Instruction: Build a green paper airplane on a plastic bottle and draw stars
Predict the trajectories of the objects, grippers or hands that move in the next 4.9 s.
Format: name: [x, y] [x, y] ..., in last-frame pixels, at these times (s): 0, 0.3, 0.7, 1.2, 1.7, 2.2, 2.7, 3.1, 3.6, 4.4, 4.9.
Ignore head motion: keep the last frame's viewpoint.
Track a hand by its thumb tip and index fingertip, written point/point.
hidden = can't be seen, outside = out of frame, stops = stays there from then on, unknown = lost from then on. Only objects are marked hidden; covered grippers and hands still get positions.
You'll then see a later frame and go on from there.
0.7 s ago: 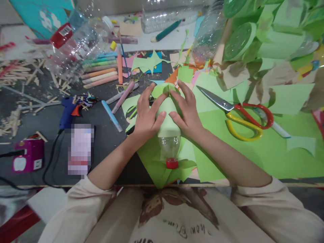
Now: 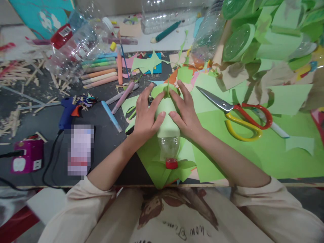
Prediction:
right hand: [169, 115]/[166, 88] [168, 115]/[168, 88] [169, 115]/[166, 90] [169, 113]/[164, 91] [167, 116]/[167, 86] [167, 115]/[166, 86] [169, 116]/[177, 85] [168, 116]/[175, 85] [168, 115]/[168, 89] [168, 117]/[172, 87] [170, 116]/[175, 87]

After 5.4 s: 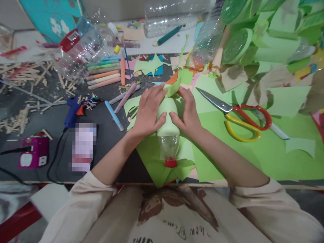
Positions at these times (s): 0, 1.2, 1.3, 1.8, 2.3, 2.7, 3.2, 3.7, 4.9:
left hand: [166, 114]/[168, 90] [166, 115]/[162, 93] [166, 115]/[163, 94] [165, 114]/[168, 91] [166, 115]/[163, 84] [167, 116]/[163, 86] [164, 114]/[166, 95] [165, 114]/[167, 98] [163, 112]/[160, 90]
right hand: [168, 116]/[175, 88] [169, 114]/[164, 93] [169, 113]/[164, 94] [169, 113]/[167, 90] [168, 114]/[165, 90] [169, 114]/[166, 90] [170, 114]/[167, 92] [169, 113]/[163, 93] [168, 114]/[168, 87]

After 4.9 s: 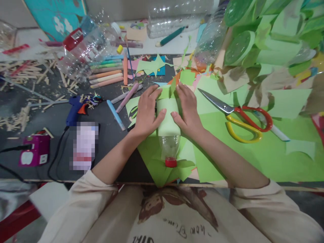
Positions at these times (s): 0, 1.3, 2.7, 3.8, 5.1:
plastic bottle with green paper wrap, tail fins and red cap: [169, 125] [189, 113] [186, 112] stops
left hand: [165, 112]/[163, 90] [166, 121]/[164, 113] [166, 113]/[166, 116] [172, 129]/[160, 89] [168, 128]/[159, 90]
right hand: [170, 114]/[171, 87] [197, 122]/[182, 103] [188, 121]/[174, 104] [188, 121]/[175, 104] [188, 121]/[176, 102]

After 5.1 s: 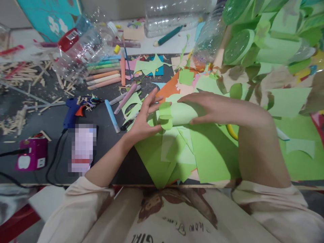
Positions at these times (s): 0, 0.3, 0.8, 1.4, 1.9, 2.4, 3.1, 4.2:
plastic bottle with green paper wrap, tail fins and red cap: [184, 111] [185, 111] [184, 112] [184, 112] [184, 112] [183, 111] hidden [195, 82]
light green paper wing with rounded end: [133, 124] [133, 124] [133, 124] [133, 124] [133, 124] [133, 124] [133, 124] [142, 105]
left hand: [168, 130]/[157, 91] [167, 128]/[158, 93] [158, 120]/[162, 106] [167, 116]/[169, 116] [171, 118]/[168, 117] [163, 116]/[159, 115] [135, 96]/[135, 100] [134, 101]/[132, 100]

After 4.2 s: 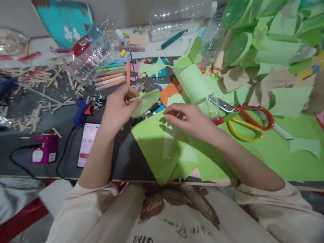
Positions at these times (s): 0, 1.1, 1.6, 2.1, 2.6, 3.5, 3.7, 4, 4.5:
light green paper wing with rounded end: [145, 103] [191, 103] [207, 103] [206, 101] [204, 103] [202, 103] stops
blue hot glue gun: [83, 109] [83, 109] [86, 105] [113, 85] [140, 103] stops
left hand: [138, 100]/[136, 99] [117, 103]/[116, 100] [96, 112]/[80, 116] [127, 105]/[113, 97] [143, 115]/[135, 106] [143, 116]/[137, 103] stops
right hand: [165, 116]/[164, 120] [183, 109]/[186, 112] [199, 102]/[187, 125] [189, 103]/[184, 120] [189, 104]/[187, 127] [187, 106]/[189, 129] stops

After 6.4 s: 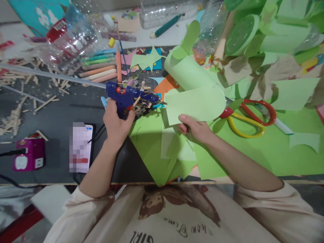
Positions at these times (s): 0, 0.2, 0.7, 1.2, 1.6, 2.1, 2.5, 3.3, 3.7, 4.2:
blue hot glue gun: [126, 97] [123, 95] [121, 93] [129, 100] [128, 99] [128, 99] [126, 97] [123, 95] [68, 88] [59, 106]
left hand: [131, 110]/[121, 102] [130, 109]/[121, 102] [130, 107]/[117, 98] [133, 113]/[124, 99] [132, 113]/[124, 97] [131, 112]/[123, 98] [130, 111]/[122, 102] [129, 109]/[119, 101] [95, 108]/[67, 100] [72, 111]/[55, 110]
right hand: [177, 113]/[186, 133] [177, 114]/[186, 133] [176, 116]/[185, 134] [180, 112]/[186, 131] [181, 111]/[186, 131] [180, 112]/[186, 132] [178, 112]/[185, 132] [177, 114]/[185, 134] [179, 113]/[184, 132] [182, 110]/[185, 117]

